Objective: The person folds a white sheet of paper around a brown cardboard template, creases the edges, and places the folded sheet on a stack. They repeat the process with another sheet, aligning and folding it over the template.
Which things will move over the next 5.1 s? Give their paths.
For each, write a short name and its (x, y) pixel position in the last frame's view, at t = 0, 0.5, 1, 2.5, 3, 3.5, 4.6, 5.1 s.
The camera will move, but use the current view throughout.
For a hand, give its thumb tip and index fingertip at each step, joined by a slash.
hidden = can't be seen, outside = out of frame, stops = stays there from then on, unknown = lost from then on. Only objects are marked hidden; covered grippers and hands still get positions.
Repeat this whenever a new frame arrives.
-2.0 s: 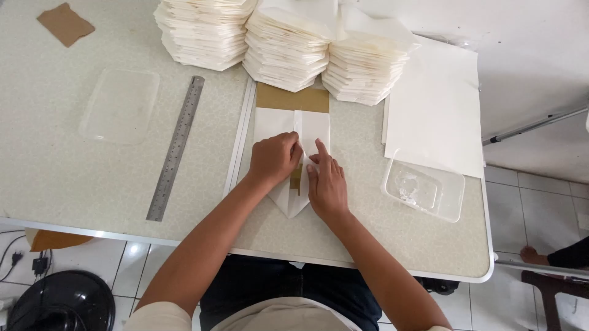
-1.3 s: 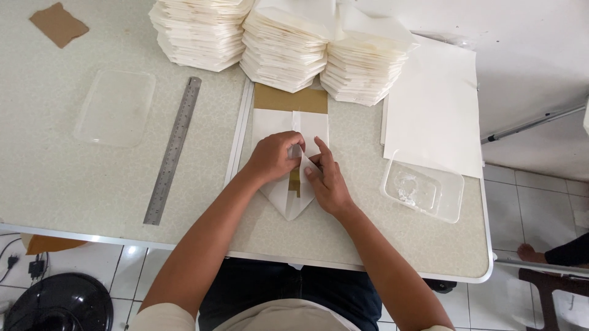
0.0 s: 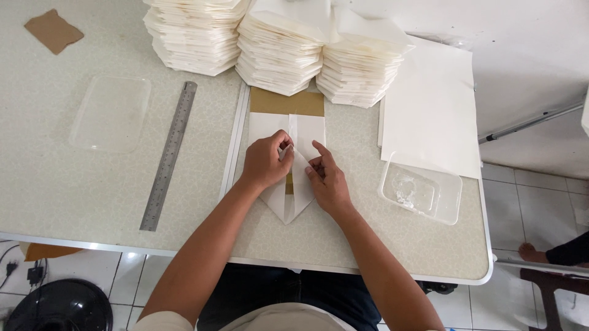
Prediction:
folded white paper bag: (296, 154) (296, 156) (297, 156) (293, 156) (295, 161) (296, 161) (280, 162) (290, 172)
left hand: (290, 150)/(292, 148) (286, 144)/(289, 150) (284, 146)/(285, 150) (287, 141)/(284, 118) (286, 141)/(283, 117) (287, 141)/(282, 118) (263, 173)/(256, 139) (279, 203)/(268, 150)
right hand: (310, 169)/(315, 145) (310, 168)/(314, 145) (308, 166)/(312, 144) (294, 151)/(319, 118) (321, 175)/(342, 145) (281, 219)/(309, 172) (283, 144)/(312, 114) (301, 154)/(327, 127)

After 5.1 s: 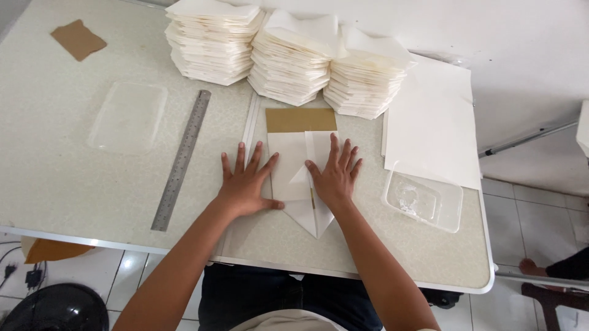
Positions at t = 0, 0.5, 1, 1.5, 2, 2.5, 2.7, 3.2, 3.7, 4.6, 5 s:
folded white paper bag: (298, 177) (311, 175) stops
brown cardboard template: (301, 120) (308, 124) (318, 122) stops
clear plastic glue tub: (422, 198) (422, 198) (422, 198) (422, 198) (422, 198) (424, 191) (424, 191) (425, 191) (424, 190) (420, 196) (432, 186)
left hand: (288, 207)/(278, 156) (323, 241)/(310, 170) (319, 200)/(307, 154) (316, 186)/(311, 157) stops
right hand: (308, 161)/(334, 135) (314, 166)/(338, 142) (326, 179)/(337, 148) (351, 193)/(358, 178) (397, 215)/(403, 214) (406, 215)/(415, 210) (407, 214)/(416, 208) (410, 214)/(408, 205) (411, 216)/(418, 202) (410, 221)/(412, 215) (407, 217)/(422, 187)

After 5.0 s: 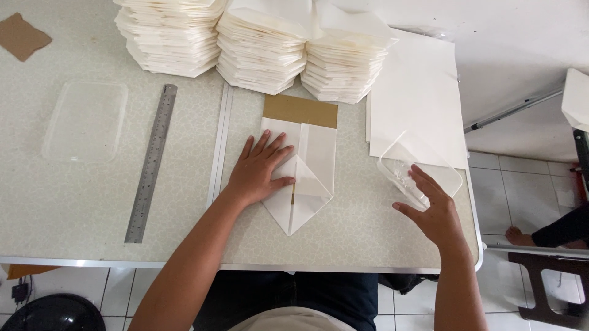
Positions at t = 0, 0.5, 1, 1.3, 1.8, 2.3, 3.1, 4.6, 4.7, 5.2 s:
left hand: (296, 179)/(292, 149) (292, 177)/(296, 157) (293, 178)/(290, 146) (294, 178)/(288, 146) (294, 178)/(289, 148) (285, 180)/(282, 167) (281, 190)/(282, 186) (284, 204)/(285, 201) (286, 200)/(284, 200) (288, 200)/(286, 181)
right hand: (393, 206)/(408, 174) (332, 213)/(348, 164) (286, 202)/(297, 158) (286, 199)/(295, 158) (293, 189)/(303, 154) (307, 186)/(309, 147) (307, 192)/(300, 164) (300, 197)/(289, 171) (299, 197)/(289, 169) (293, 201)/(291, 163)

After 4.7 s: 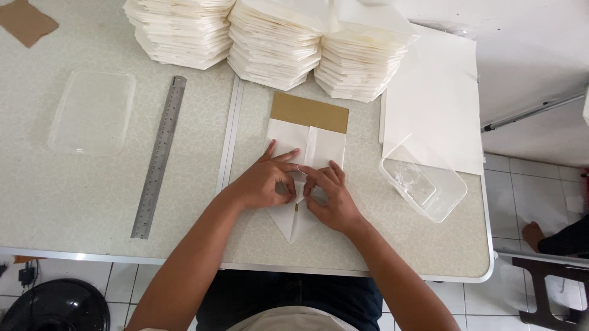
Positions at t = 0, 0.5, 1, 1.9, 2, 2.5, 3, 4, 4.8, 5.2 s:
folded white paper bag: (303, 162) (301, 175) (304, 172) (304, 172) (303, 171) (307, 170) (306, 168) (305, 164) stops
left hand: (295, 201)/(293, 201) (296, 201)/(295, 181) (291, 193)/(294, 179) (293, 191)/(297, 180) (293, 193)/(293, 186) (297, 178)/(295, 180) (296, 182)/(295, 173) (293, 212)/(292, 207) (301, 192)/(299, 199) (302, 194)/(299, 205)
right hand: (308, 198)/(299, 169) (302, 201)/(300, 163) (306, 211)/(297, 194) (313, 215)/(311, 183) (314, 219)/(315, 180) (301, 229)/(288, 231) (305, 224)/(294, 214) (315, 214)/(308, 195) (310, 195)/(310, 163) (311, 201)/(311, 166)

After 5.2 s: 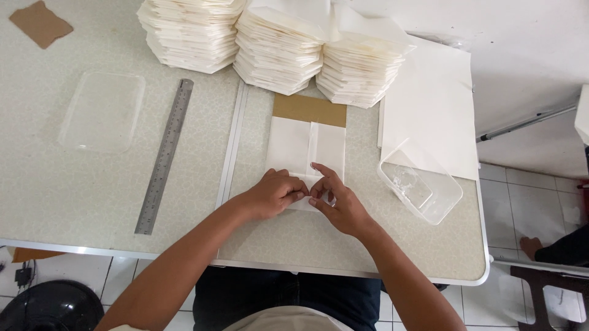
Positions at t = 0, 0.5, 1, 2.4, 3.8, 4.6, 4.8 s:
left hand: (304, 193)/(300, 205) (308, 203)/(300, 209) (298, 200)/(294, 205) (282, 208)/(289, 190) (287, 207)/(287, 201) (286, 167)/(277, 169) (277, 169)/(268, 166)
right hand: (312, 201)/(312, 167) (313, 204)/(313, 171) (313, 205)/(316, 172) (321, 208)/(325, 170) (320, 212)/(314, 171) (340, 179)/(337, 148) (351, 180)/(354, 151)

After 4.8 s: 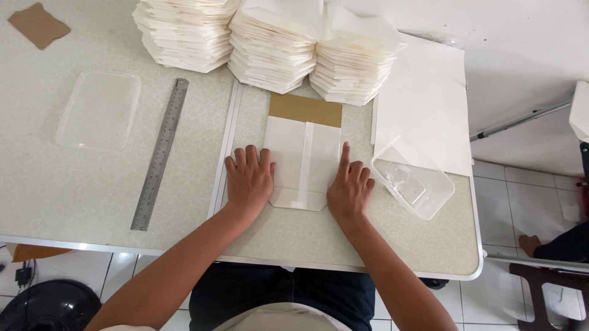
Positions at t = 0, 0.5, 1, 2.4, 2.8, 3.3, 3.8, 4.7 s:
folded white paper bag: (301, 164) (299, 163) (300, 164) (293, 168) (288, 163) (304, 152) (262, 144) (288, 148)
brown cardboard template: (305, 110) (304, 109) (306, 111) (301, 114) (334, 125) (385, 147) (390, 150) (296, 206)
left hand: (272, 165)/(262, 163) (288, 177)/(267, 150) (303, 203)/(276, 149) (282, 212)/(268, 148) (258, 196)/(233, 151) (245, 162)/(245, 173) (203, 146)/(205, 161) (228, 154)/(218, 129)
right hand: (345, 176)/(348, 147) (328, 193)/(356, 160) (313, 204)/(343, 163) (313, 123)/(327, 92) (342, 133)/(352, 100) (385, 161)/(414, 132) (430, 167)/(475, 151) (355, 190)/(384, 156)

